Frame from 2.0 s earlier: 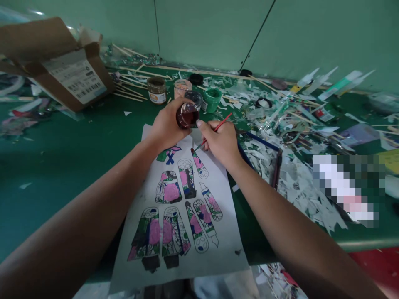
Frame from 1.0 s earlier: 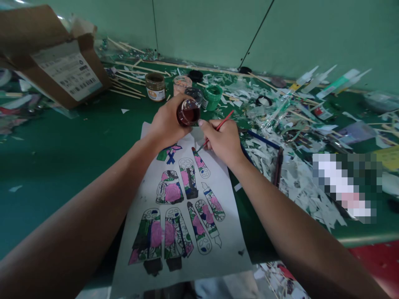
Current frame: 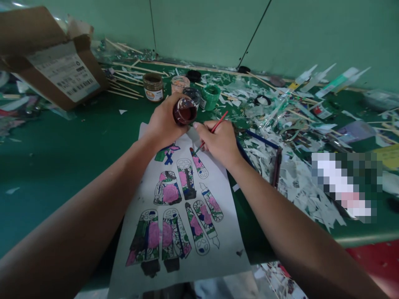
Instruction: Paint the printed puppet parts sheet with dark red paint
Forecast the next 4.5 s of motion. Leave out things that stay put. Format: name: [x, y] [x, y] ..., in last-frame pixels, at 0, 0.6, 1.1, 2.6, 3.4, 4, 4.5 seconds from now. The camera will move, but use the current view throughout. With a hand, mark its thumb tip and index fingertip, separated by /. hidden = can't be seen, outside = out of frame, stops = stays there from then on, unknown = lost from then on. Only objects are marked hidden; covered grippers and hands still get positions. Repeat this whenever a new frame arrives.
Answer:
right hand: [196, 122]/[204, 142] [197, 122]/[204, 142] [196, 122]/[205, 142] [196, 118]/[203, 141] [196, 121]/[203, 141] [196, 121]/[203, 142] [202, 115]/[208, 138]

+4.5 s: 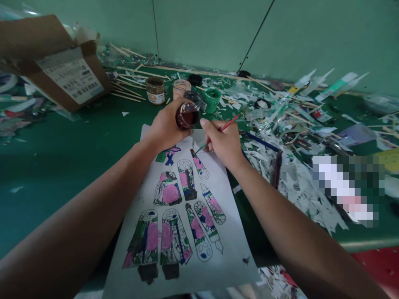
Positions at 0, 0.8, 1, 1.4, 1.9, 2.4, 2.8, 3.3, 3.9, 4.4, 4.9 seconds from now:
small jar of dark red paint: [188, 115] [189, 122] [183, 111] stops
thin red paintbrush: [217, 133] [229, 122] [221, 129] [215, 132] stops
left hand: [188, 131]/[192, 108] [190, 131]/[197, 108] [188, 124]/[187, 100] [186, 126]/[181, 99] [182, 127]/[180, 108] stops
right hand: [203, 117]/[208, 140] [227, 100]/[215, 123] [212, 108]/[213, 134] [199, 117]/[206, 138] [198, 120]/[206, 141] [200, 117]/[206, 138] [200, 117]/[204, 137] [197, 123]/[204, 142] stops

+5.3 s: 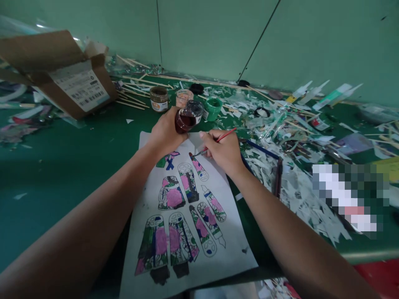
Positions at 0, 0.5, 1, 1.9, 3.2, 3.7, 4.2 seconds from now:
thin red paintbrush: [214, 142] [216, 142] [227, 129] [216, 140] [225, 133] [219, 138] [219, 141]
left hand: [185, 135]/[182, 117] [185, 136]/[182, 118] [184, 135]/[189, 113] [183, 134]/[188, 114] [185, 134]/[194, 114] [187, 133]/[196, 113] [193, 136]/[187, 112]
right hand: [201, 133]/[211, 152] [201, 132]/[211, 151] [237, 110]/[218, 130] [201, 127]/[207, 147] [230, 112]/[214, 135] [211, 124]/[205, 139] [206, 124]/[207, 146]

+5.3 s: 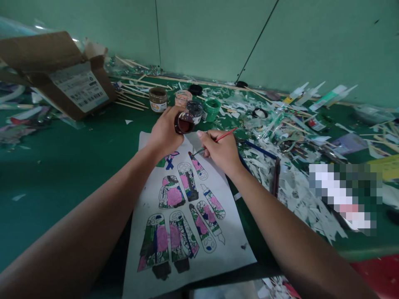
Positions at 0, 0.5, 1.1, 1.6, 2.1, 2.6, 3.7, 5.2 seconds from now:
small jar of dark red paint: [184, 122] [185, 123] [185, 123] [186, 123] [185, 123] [185, 124] [185, 124] [191, 127]
thin red paintbrush: [214, 141] [218, 141] [216, 141] [217, 141] [216, 141] [216, 141] [216, 142] [229, 134]
left hand: [177, 132]/[187, 115] [179, 133]/[189, 115] [180, 133]/[188, 115] [180, 133]/[188, 116] [179, 134]/[188, 116] [178, 134]/[188, 115] [180, 133]/[188, 115] [188, 135]/[198, 116]
right hand: [199, 131]/[206, 149] [199, 131]/[210, 151] [198, 131]/[207, 151] [201, 127]/[207, 148] [198, 130]/[205, 150] [199, 129]/[205, 150] [199, 130]/[205, 151] [221, 116]/[212, 135]

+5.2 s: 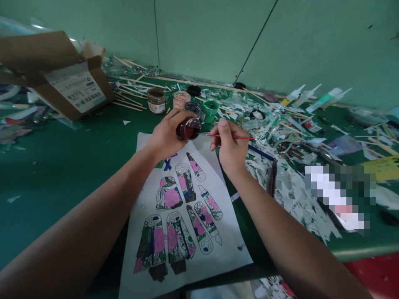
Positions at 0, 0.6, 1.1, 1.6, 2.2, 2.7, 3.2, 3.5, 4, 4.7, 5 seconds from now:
small jar of dark red paint: [189, 129] [186, 125] [182, 124] [183, 124] [186, 128] stops
thin red paintbrush: [226, 136] [215, 141] [212, 142] [211, 143] [225, 138] [232, 138] [213, 143] stops
left hand: [186, 137]/[196, 118] [181, 136]/[191, 116] [179, 136]/[185, 115] [180, 135]/[185, 114] [182, 135]/[193, 116] [184, 136]/[194, 114] [184, 138]/[190, 115] [186, 138]/[191, 116] [185, 138]/[191, 118] stops
right hand: [219, 119]/[210, 137] [199, 128]/[206, 149] [196, 132]/[204, 152] [196, 133]/[204, 153] [222, 120]/[210, 140] [219, 120]/[213, 140] [196, 131]/[204, 151] [195, 132]/[204, 153] [194, 134]/[202, 154] stops

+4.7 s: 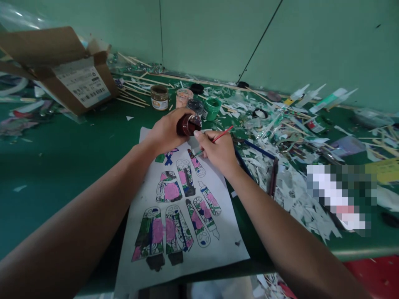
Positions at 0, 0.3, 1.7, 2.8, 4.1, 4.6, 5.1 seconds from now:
thin red paintbrush: [213, 141] [212, 141] [233, 132] [214, 141] stops
right hand: [194, 131]/[203, 151] [194, 131]/[202, 151] [225, 113]/[216, 134] [196, 128]/[202, 150] stops

